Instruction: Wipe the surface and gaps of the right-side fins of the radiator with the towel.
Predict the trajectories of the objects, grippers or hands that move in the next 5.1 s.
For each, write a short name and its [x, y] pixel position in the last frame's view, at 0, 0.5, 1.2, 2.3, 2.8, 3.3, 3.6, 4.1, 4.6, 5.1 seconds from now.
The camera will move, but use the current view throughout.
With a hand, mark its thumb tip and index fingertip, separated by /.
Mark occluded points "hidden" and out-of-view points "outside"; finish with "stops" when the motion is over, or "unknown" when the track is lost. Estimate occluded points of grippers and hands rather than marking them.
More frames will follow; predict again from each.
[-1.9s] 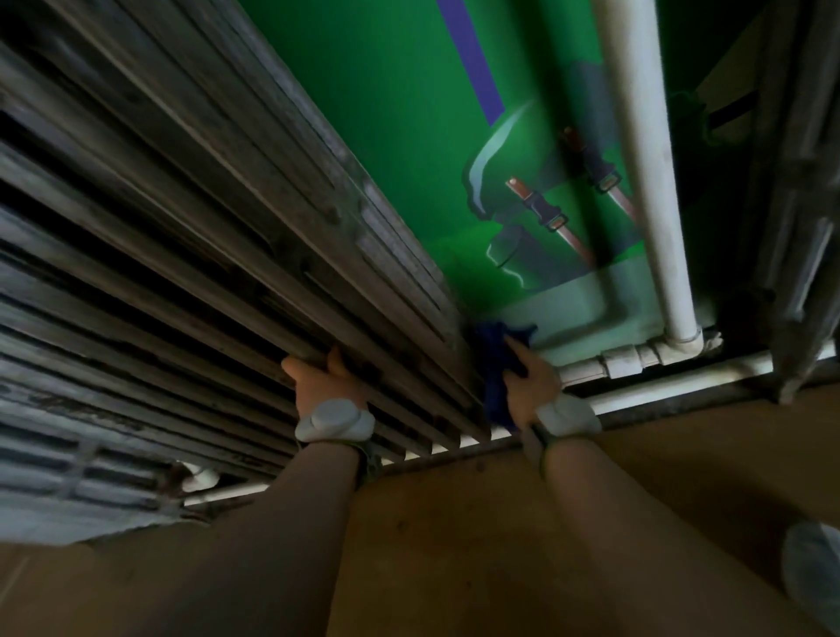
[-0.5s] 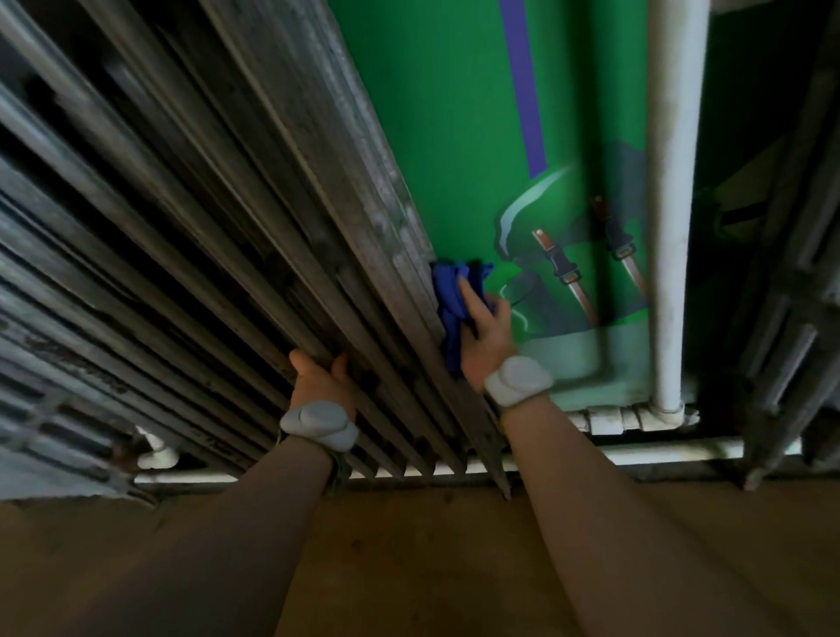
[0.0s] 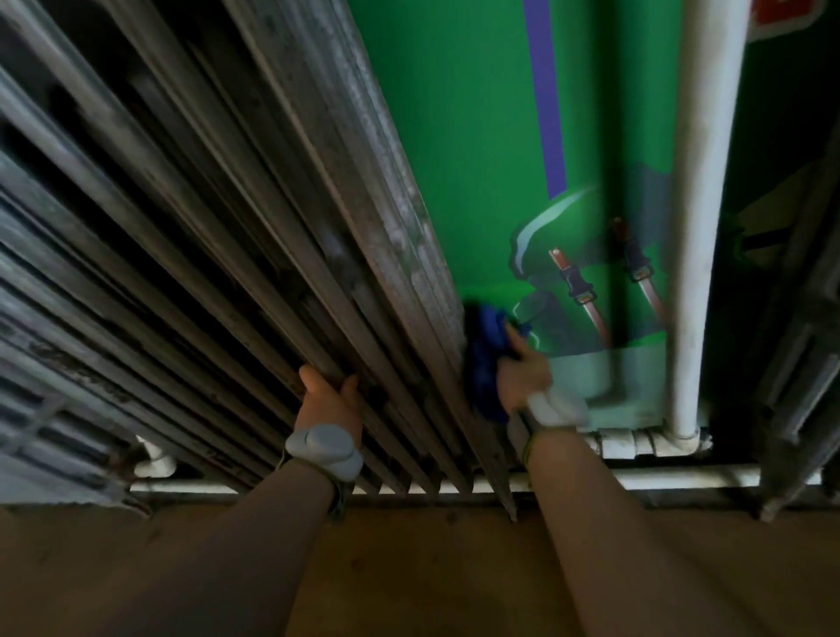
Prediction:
blue towel: [488, 355] [475, 346] outside hidden hidden outside [278, 144] [314, 228] [367, 275] [325, 188]
left hand: [349, 373]/[316, 372] [340, 373]/[317, 369] [193, 229]/[174, 247] [194, 248]/[169, 251] [184, 245]/[165, 251] [193, 248]/[175, 250] [193, 244]/[167, 224] [194, 236]/[179, 217] [207, 247]/[199, 233] [207, 243]/[190, 221]
right hand: [500, 357]/[500, 321] [488, 355]/[496, 300] outside unknown

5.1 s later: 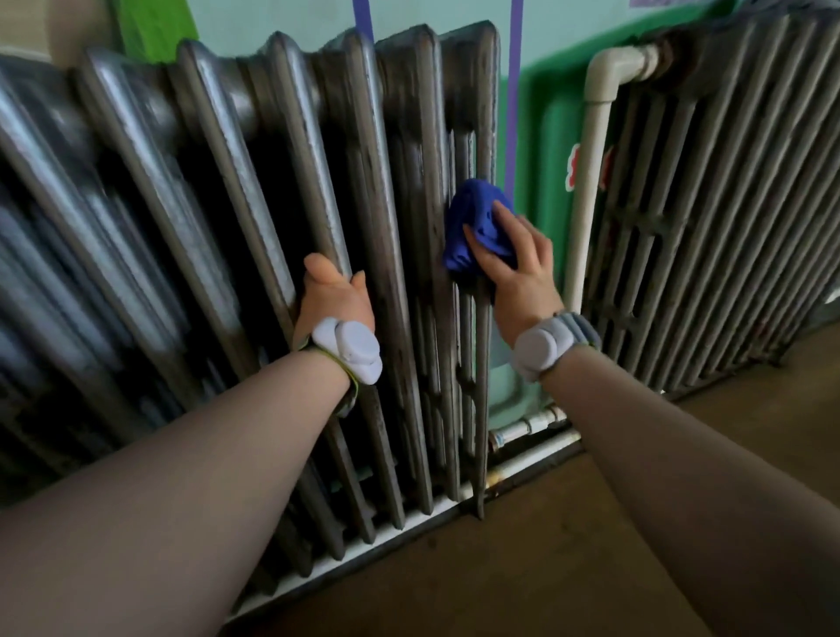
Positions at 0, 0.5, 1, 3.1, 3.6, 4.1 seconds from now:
blue towel: [476, 230] [485, 311] [481, 347] hidden [503, 368] [504, 445]
left hand: [356, 266]/[307, 253] [361, 312]/[314, 272] [366, 317]/[319, 284] [383, 386]/[326, 365] [383, 401]/[340, 383] [384, 402]/[341, 381]
right hand: [498, 265]/[471, 231] [504, 342]/[486, 293] [471, 387]/[471, 338] unknown

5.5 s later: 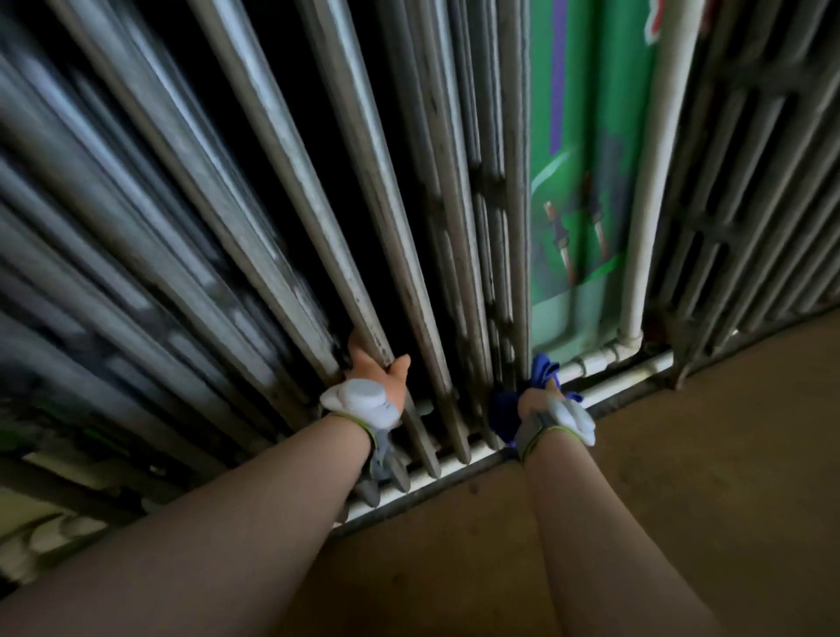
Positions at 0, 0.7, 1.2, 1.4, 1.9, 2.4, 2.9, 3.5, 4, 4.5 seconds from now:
blue towel: [522, 398] outside outside [440, 138] outside [465, 214] [424, 111] [442, 138] [462, 312] [434, 144]
left hand: [401, 350]/[351, 337] [233, 205]/[150, 142] [204, 140]/[124, 99] [213, 146]/[136, 104] [221, 153]/[142, 110] [217, 145]/[138, 105] [214, 147]/[134, 107] [208, 142]/[132, 108] stops
right hand: [526, 393]/[560, 372] outside [438, 70]/outside [481, 222]/[404, 126] [469, 52]/outside [518, 253]/[457, 205] [449, 164]/[434, 119] [498, 187]/[443, 136] [478, 337]/[446, 308] [476, 186]/[448, 158]

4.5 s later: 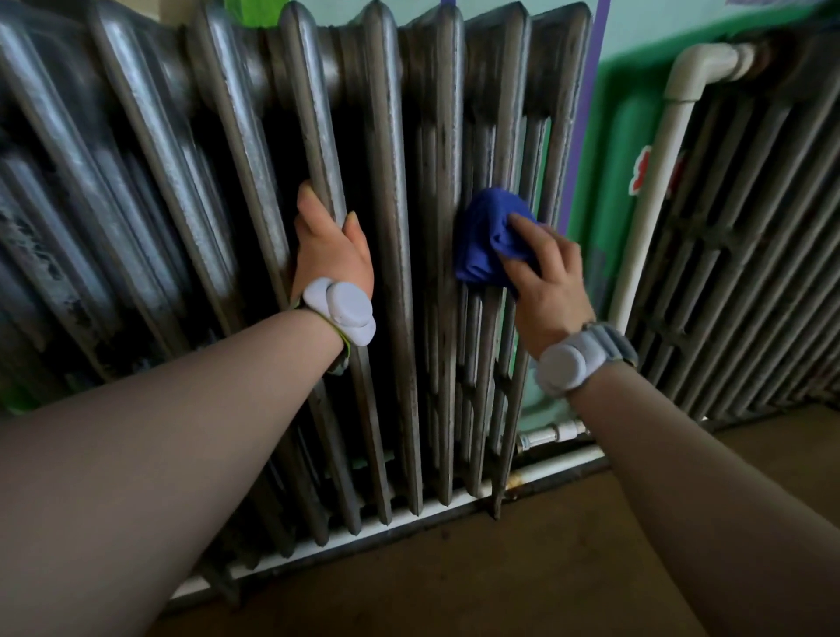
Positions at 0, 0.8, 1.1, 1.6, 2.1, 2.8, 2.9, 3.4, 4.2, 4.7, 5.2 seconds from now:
blue towel: [493, 238] [493, 274] [476, 360] [495, 326] [493, 396] [489, 370] [484, 391] [478, 437] [492, 467] [482, 429] [480, 482]
left hand: [349, 209]/[299, 178] [348, 219]/[299, 195] [368, 315]/[310, 294] [373, 361]/[330, 343] [371, 362]/[329, 341] [368, 361]/[322, 341] [368, 363]/[321, 342] [368, 361]/[321, 341] [369, 361]/[322, 342] [382, 405]/[333, 387] [376, 414]/[331, 398]
right hand: [516, 270]/[503, 249] [521, 293]/[507, 288] [484, 381]/[475, 360] [512, 350]/[501, 340] [491, 417]/[485, 391] [500, 386]/[492, 369] [490, 412]/[480, 389] [509, 427]/[484, 397] [503, 498]/[478, 482] [492, 440]/[471, 430] [487, 495]/[471, 492]

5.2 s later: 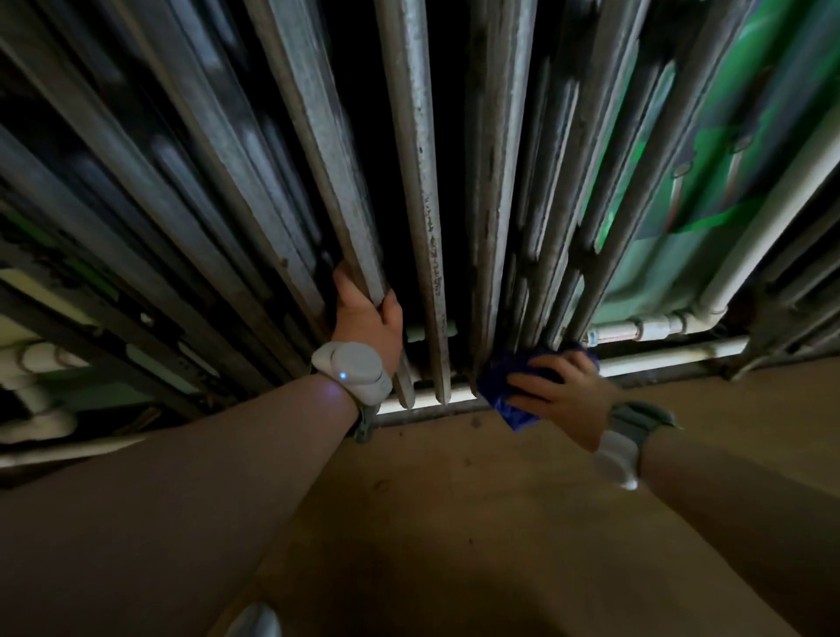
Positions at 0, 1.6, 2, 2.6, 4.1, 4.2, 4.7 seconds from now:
blue towel: [522, 385] hidden [478, 357] hidden outside outside [474, 74]
left hand: [384, 290]/[325, 263] [388, 294]/[340, 268] [387, 269]/[330, 213] outside outside outside outside

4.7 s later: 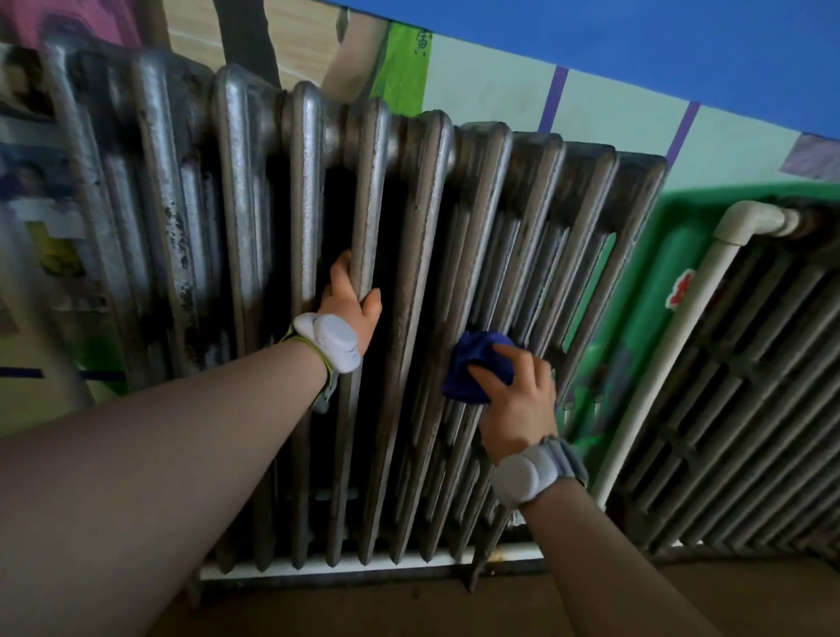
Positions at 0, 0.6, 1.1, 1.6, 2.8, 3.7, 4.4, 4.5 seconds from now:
blue towel: [479, 365] [485, 347] [495, 305] [462, 442] [487, 325] [473, 379] [469, 372] [465, 405]
left hand: [373, 287]/[340, 251] [374, 288]/[344, 251] [373, 287]/[340, 251] [373, 283]/[339, 249] [369, 285]/[331, 258] [371, 284]/[336, 256] [361, 383]/[322, 345] [363, 385]/[324, 346]
right hand: [494, 385]/[475, 362] [491, 374]/[472, 346] [530, 345]/[503, 294] [446, 467]/[450, 442] [513, 369]/[489, 321] [490, 404]/[473, 372] [489, 389]/[470, 364] [478, 421]/[465, 401]

